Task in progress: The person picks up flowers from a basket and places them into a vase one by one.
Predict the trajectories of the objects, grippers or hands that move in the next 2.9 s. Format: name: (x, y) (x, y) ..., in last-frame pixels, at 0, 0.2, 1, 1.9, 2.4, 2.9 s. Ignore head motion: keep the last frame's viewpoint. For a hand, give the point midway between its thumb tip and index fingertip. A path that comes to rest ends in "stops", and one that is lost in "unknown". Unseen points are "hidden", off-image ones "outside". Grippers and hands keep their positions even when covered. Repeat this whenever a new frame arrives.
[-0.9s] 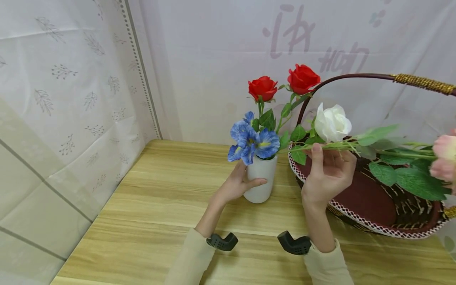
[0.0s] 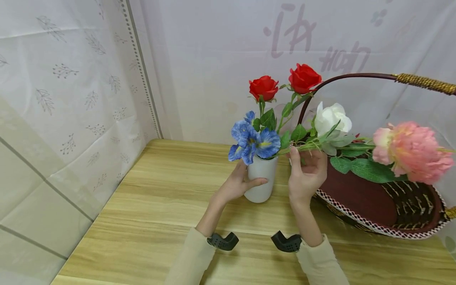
pink peony stem with green leaves: (385, 152) (376, 151) (360, 152) stops
right hand: (294, 148) (290, 149) (279, 158) stops

